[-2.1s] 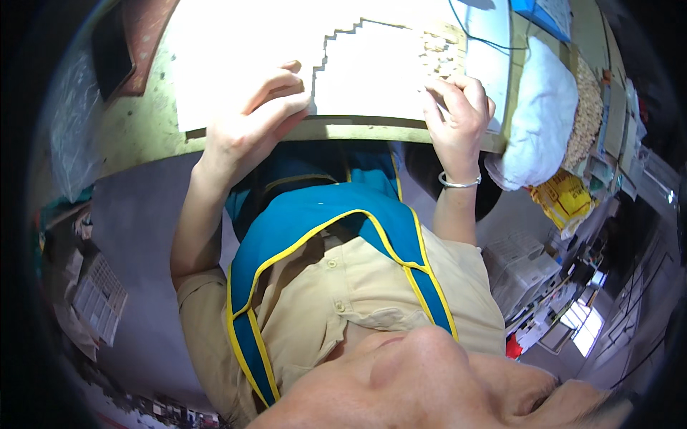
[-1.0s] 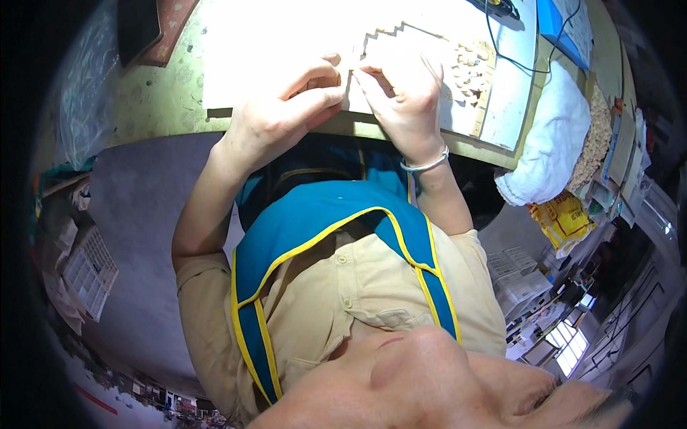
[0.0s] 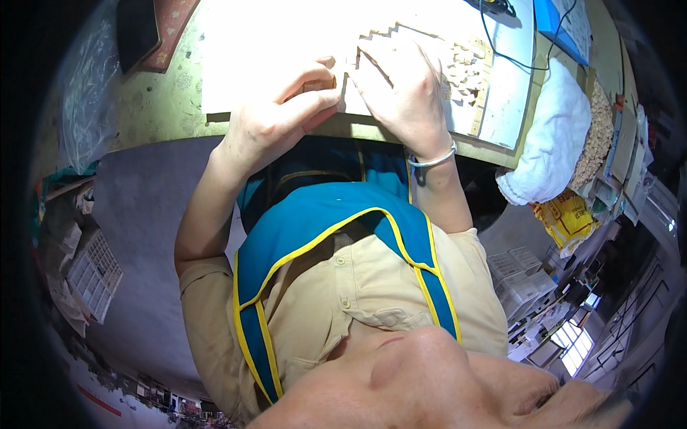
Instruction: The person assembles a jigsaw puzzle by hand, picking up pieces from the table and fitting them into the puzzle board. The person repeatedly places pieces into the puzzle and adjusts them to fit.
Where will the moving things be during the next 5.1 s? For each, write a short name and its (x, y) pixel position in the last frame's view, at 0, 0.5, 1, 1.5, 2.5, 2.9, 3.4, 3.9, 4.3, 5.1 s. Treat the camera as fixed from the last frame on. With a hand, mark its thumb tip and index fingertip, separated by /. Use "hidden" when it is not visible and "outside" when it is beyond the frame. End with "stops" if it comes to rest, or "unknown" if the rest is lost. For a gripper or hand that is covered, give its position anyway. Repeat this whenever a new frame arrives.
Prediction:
small pale wooden puzzle piece: hidden hidden hidden hidden hidden hidden (476, 87) (466, 83) (353, 85) (355, 83)
left hand: (324, 105)/(338, 98) (324, 105)/(338, 98) (325, 103)/(339, 96) (324, 105)/(336, 97) (324, 100)/(329, 97) (322, 102)/(327, 99) (319, 102)/(324, 99) (321, 100)/(324, 98) (322, 100)/(330, 97) (327, 103)/(333, 97)
right hand: (360, 73)/(366, 51) (355, 82)/(364, 57) (358, 81)/(367, 59) (356, 79)/(356, 68) (370, 72)/(370, 53) (369, 67)/(373, 46) (468, 101)/(478, 91) (466, 91)/(471, 80) (360, 96)/(364, 84) (356, 92)/(363, 85)

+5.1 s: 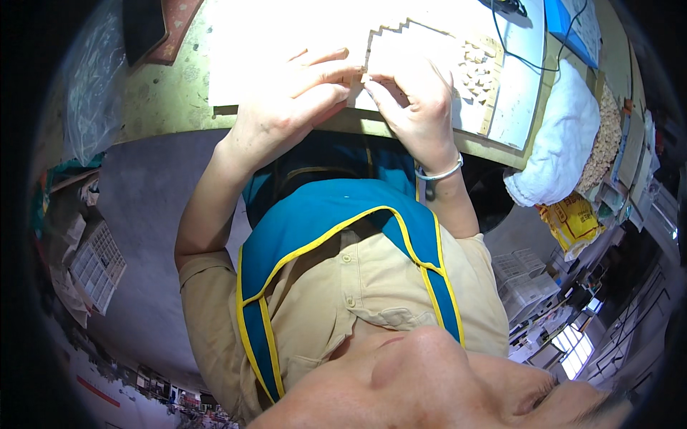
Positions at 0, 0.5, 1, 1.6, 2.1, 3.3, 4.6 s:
small pale wooden puzzle piece: hidden hidden hidden hidden (464, 97) (360, 81) hidden
right hand: (366, 88)/(373, 81) (370, 92)/(379, 81) (366, 85)/(376, 78) (364, 86)/(371, 76) (461, 109)/(470, 101) (365, 95)/(370, 85) (471, 106)/(480, 98)

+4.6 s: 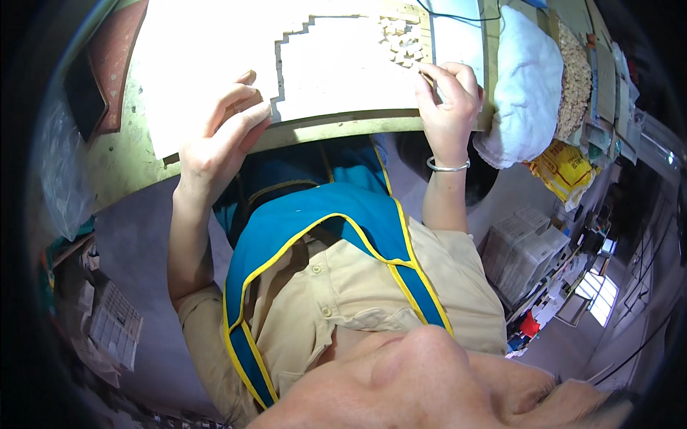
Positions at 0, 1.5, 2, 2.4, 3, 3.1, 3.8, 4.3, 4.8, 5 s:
small pale wooden puzzle piece: (416, 69) (284, 103) (284, 103) (286, 104) (284, 102) (284, 102) (282, 103) hidden hidden hidden
small pale wooden puzzle piece: hidden hidden hidden hidden hidden hidden hidden (419, 67) (345, 107) (286, 114)
right hand: (412, 81)/(419, 71) (288, 115)/(292, 103) (291, 113)/(292, 102) (296, 112)/(296, 101) (293, 114)/(291, 101) (294, 113)/(294, 101) (291, 113)/(286, 101) (408, 79)/(416, 67) (345, 114)/(349, 101) (296, 125)/(292, 114)

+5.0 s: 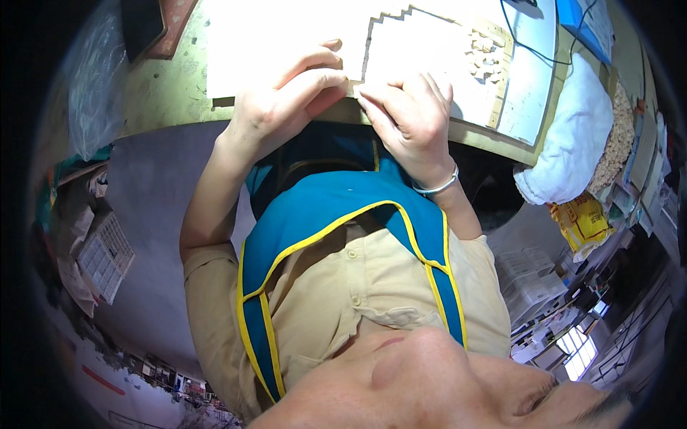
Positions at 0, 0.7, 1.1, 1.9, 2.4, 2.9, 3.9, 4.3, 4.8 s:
right hand: (362, 105)/(363, 93) (363, 99)/(368, 93) (362, 99)/(367, 90) (382, 85)/(374, 62) (382, 74)/(377, 50) (382, 62)/(382, 41) (383, 52)/(389, 28) (457, 63)/(462, 45) (464, 57)/(471, 48)

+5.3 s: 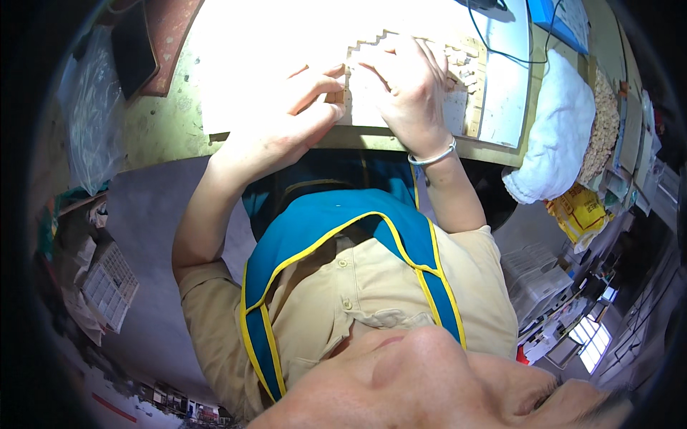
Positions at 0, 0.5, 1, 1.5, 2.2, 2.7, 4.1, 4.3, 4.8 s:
small pale wooden puzzle piece: hidden hidden hidden (444, 71) (380, 70) (380, 73) (371, 69) (357, 64) (354, 59)
right hand: (364, 68)/(368, 55) (360, 61)/(363, 51) (369, 63)/(372, 52) (447, 84)/(454, 73) (392, 77)/(388, 67) (391, 78)/(390, 65) (370, 79)/(383, 70) (359, 78)/(371, 64) (361, 70)/(362, 58)

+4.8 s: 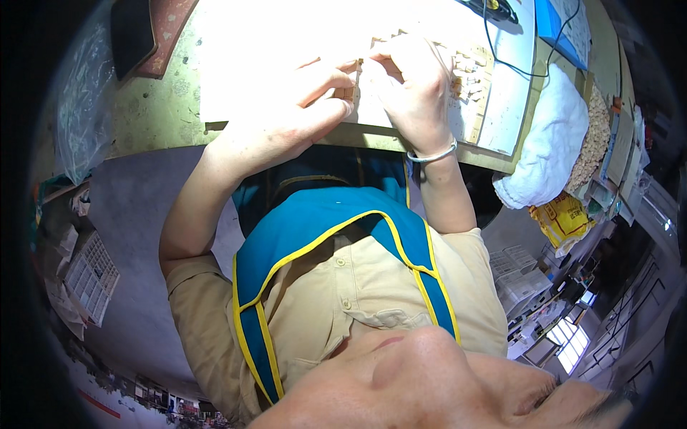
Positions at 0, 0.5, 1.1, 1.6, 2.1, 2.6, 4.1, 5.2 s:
small pale wooden puzzle piece: hidden hidden (443, 65) (367, 71) (362, 65) (362, 64) hidden hidden
small pale wooden puzzle piece: hidden hidden hidden hidden hidden hidden (443, 64) (362, 72)
right hand: (368, 66)/(371, 55) (463, 67)/(468, 52) (443, 77)/(446, 63) (380, 83)/(378, 68) (361, 82)/(371, 70) (361, 76)/(371, 67) (440, 75)/(448, 62) (367, 87)/(366, 75)

